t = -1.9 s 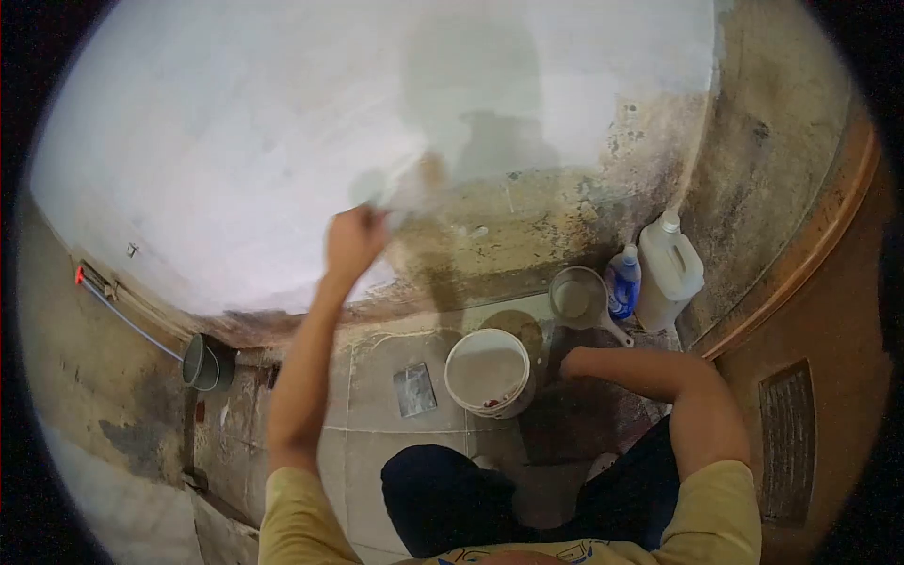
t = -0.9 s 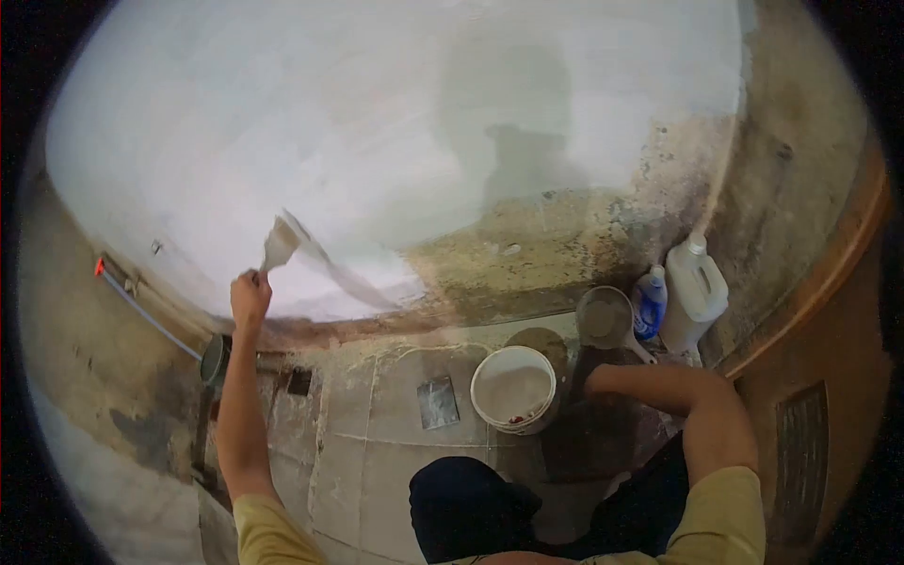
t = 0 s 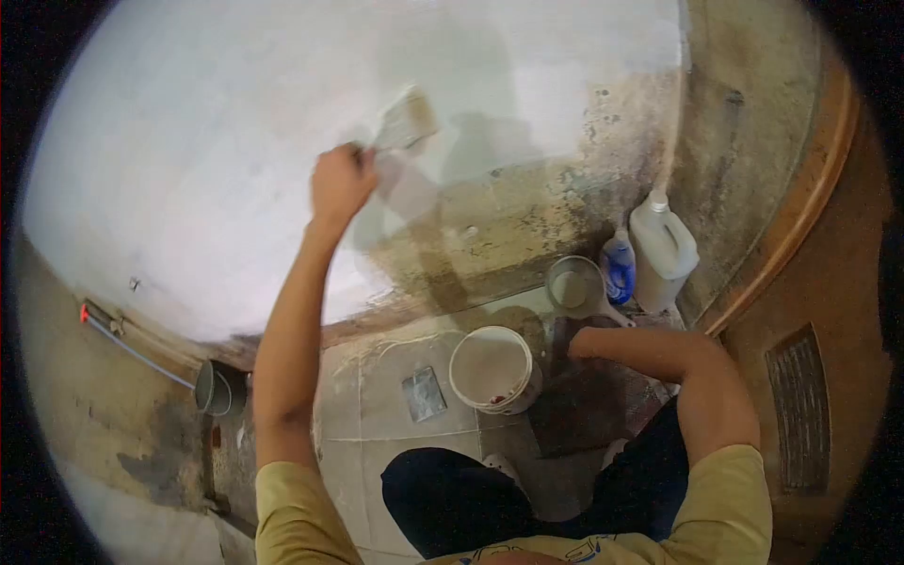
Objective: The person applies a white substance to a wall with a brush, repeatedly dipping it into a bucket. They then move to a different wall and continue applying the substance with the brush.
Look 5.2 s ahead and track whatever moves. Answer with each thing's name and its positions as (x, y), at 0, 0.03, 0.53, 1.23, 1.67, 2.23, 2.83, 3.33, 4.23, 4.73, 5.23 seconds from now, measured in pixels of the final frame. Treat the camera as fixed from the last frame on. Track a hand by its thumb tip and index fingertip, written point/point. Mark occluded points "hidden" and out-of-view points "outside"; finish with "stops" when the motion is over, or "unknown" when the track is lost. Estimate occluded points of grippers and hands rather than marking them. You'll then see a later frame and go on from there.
wide paintbrush: (400, 126) (372, 139) (305, 205) (434, 114) (267, 245) (533, 83) (251, 289) (486, 161) (496, 203) (496, 272) (527, 335)
left hand: (372, 148)/(362, 160) (345, 162)/(335, 175) (283, 234)/(281, 243) (403, 136)/(388, 144) (251, 265)/(247, 277) (506, 97)/(489, 103) (245, 306)/(241, 317) (469, 212)/(473, 222) (624, 377)/(624, 362) (606, 401)/(606, 384) (589, 396)/(586, 384)

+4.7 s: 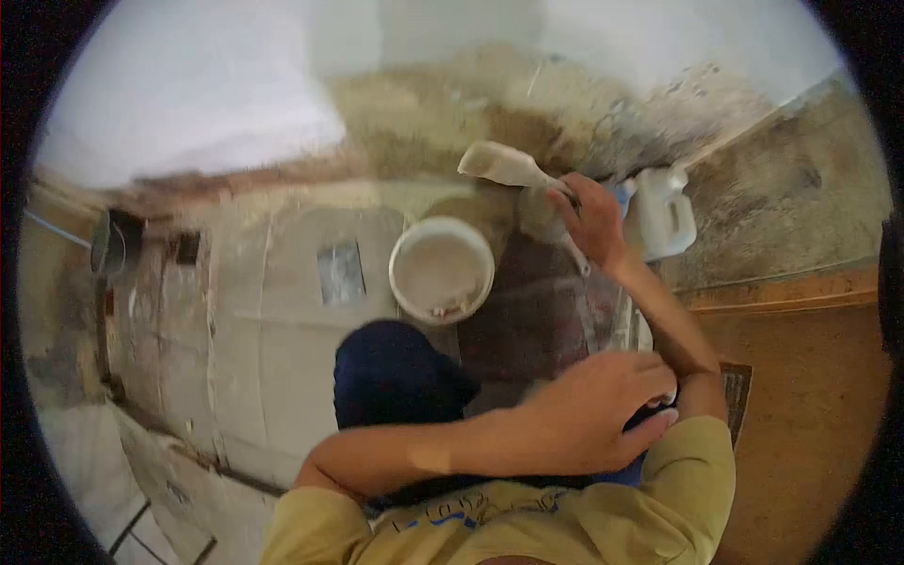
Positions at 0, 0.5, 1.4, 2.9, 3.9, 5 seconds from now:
wide paintbrush: (511, 168) (498, 246) (554, 222) (548, 246) (537, 254) (530, 252)
left hand: (666, 418)/(665, 396) (639, 399)/(630, 379) (640, 411)/(634, 390) (583, 560)/(596, 528) outside outside/(482, 547)
right hand: (555, 190)/(561, 184) (520, 244)/(555, 260) (579, 243)/(589, 246) (598, 257)/(575, 237) (583, 260)/(561, 242) (577, 260)/(554, 241)

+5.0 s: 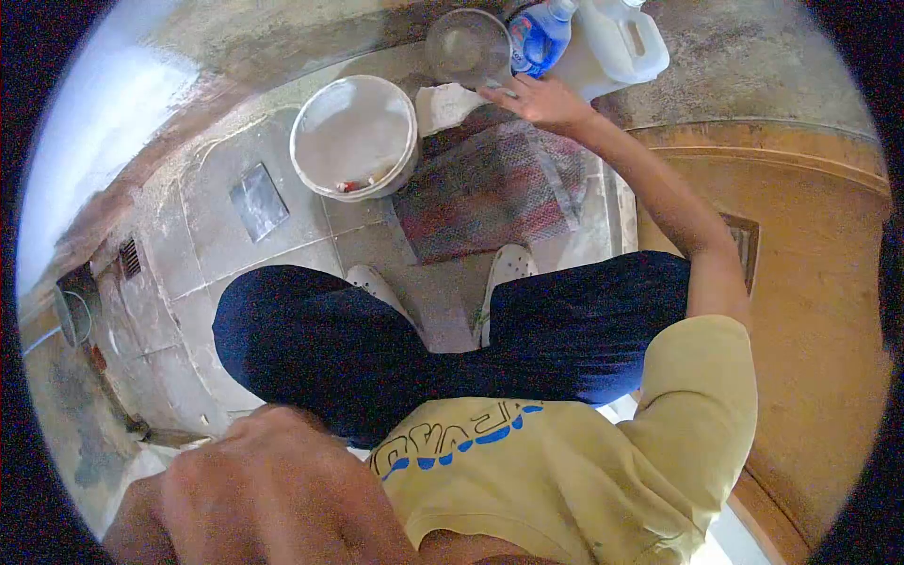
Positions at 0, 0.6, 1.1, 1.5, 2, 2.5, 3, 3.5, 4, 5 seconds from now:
wide paintbrush: (451, 105) (450, 107) (448, 112) (458, 91) (437, 73) (362, 69) (324, 87) (322, 128) (328, 104) outside
right hand: (516, 101)/(478, 84) (514, 103)/(476, 88) (514, 106)/(475, 90) (527, 92)/(488, 73) (523, 72)/(479, 57) (419, 56)/(421, 49) (362, 48)/(357, 40) (330, 126)/(338, 116) (344, 98)/(346, 86) outside

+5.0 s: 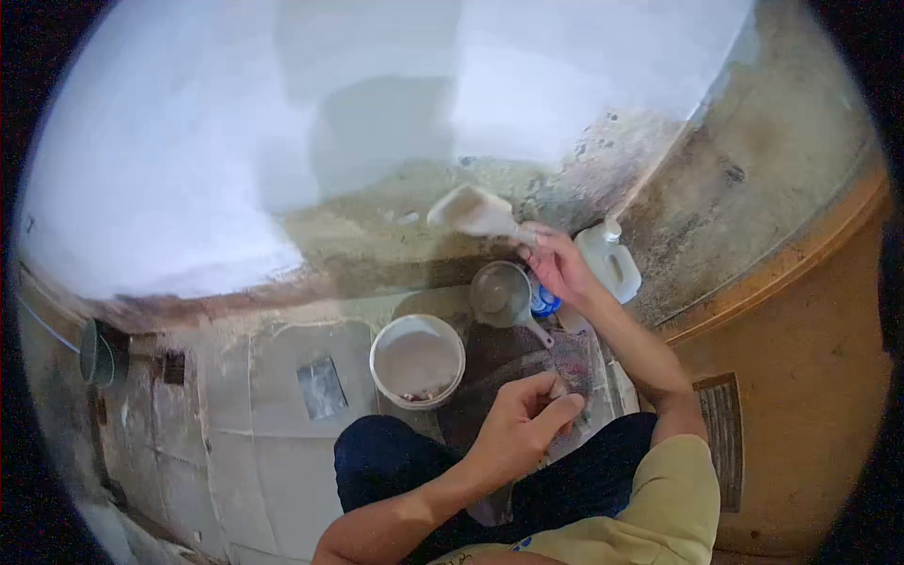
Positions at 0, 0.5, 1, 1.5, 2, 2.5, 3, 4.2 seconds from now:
wide paintbrush: (483, 216) (520, 136) (641, 121) (649, 114) (645, 116) (704, 133) (592, 130) hidden
left hand: (578, 394)/(565, 413) (555, 364)/(546, 386) (569, 411)/(560, 427) (560, 418)/(549, 429) (548, 440)/(541, 454) (558, 447)/(538, 465) (594, 211)/(592, 214) (426, 348)/(421, 346)
right hand: (539, 233)/(516, 225) (577, 182)/(552, 168) (672, 165)/(673, 156) (685, 141)/(688, 138) (680, 146)/(684, 140) (722, 171)/(726, 167) (628, 203)/(608, 186) (494, 469)/(489, 461)

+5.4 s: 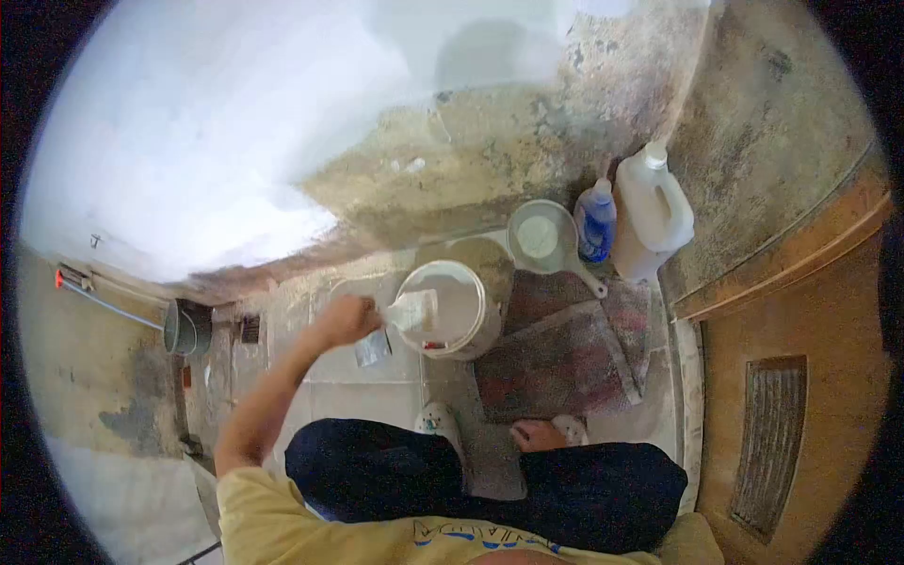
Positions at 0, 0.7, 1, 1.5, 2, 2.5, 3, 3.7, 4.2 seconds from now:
wide paintbrush: (405, 312) (394, 295) (390, 299) (401, 297) (415, 293) (529, 158) (701, 42) (694, 28) (645, 20)
left hand: (383, 321)/(367, 313) (371, 321)/(365, 302) (363, 322)/(362, 306) (372, 319)/(373, 305) (389, 319)/(382, 312) (491, 191)/(481, 202) (693, 51)/(665, 65) (692, 61)/(669, 57) (644, 54)/(618, 45)
right hand: (514, 428)/(517, 424) (339, 464)/(329, 447) (360, 518)/(344, 502) (357, 514)/(336, 502) (358, 517)/(340, 504) (356, 516)/(341, 502) (338, 511)/(322, 500) (352, 502)/(336, 494) (349, 504)/(338, 495)

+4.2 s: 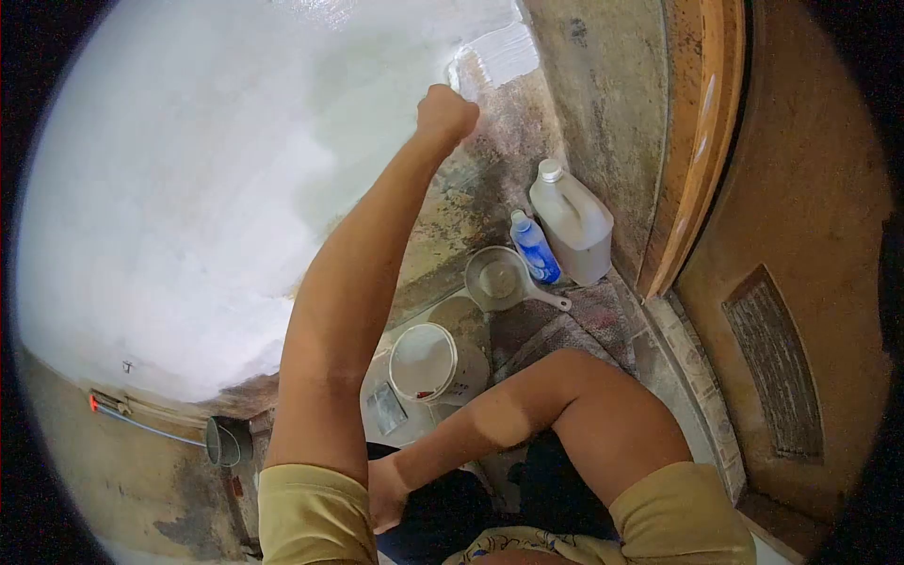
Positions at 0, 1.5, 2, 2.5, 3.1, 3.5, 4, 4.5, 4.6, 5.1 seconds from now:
wide paintbrush: (460, 76) (518, 36) (500, 35) (436, 67) (448, 88) (518, 55) (445, 98) (402, 122) (431, 107) (353, 127)
left hand: (469, 105)/(454, 108) (527, 62)/(525, 63) (503, 66)/(500, 68) (414, 100)/(413, 90) (417, 124)/(417, 111) (508, 83)/(504, 85) (414, 132)/(412, 122) (373, 160)/(373, 146) (400, 144)/(400, 131) (325, 168)/(325, 154)

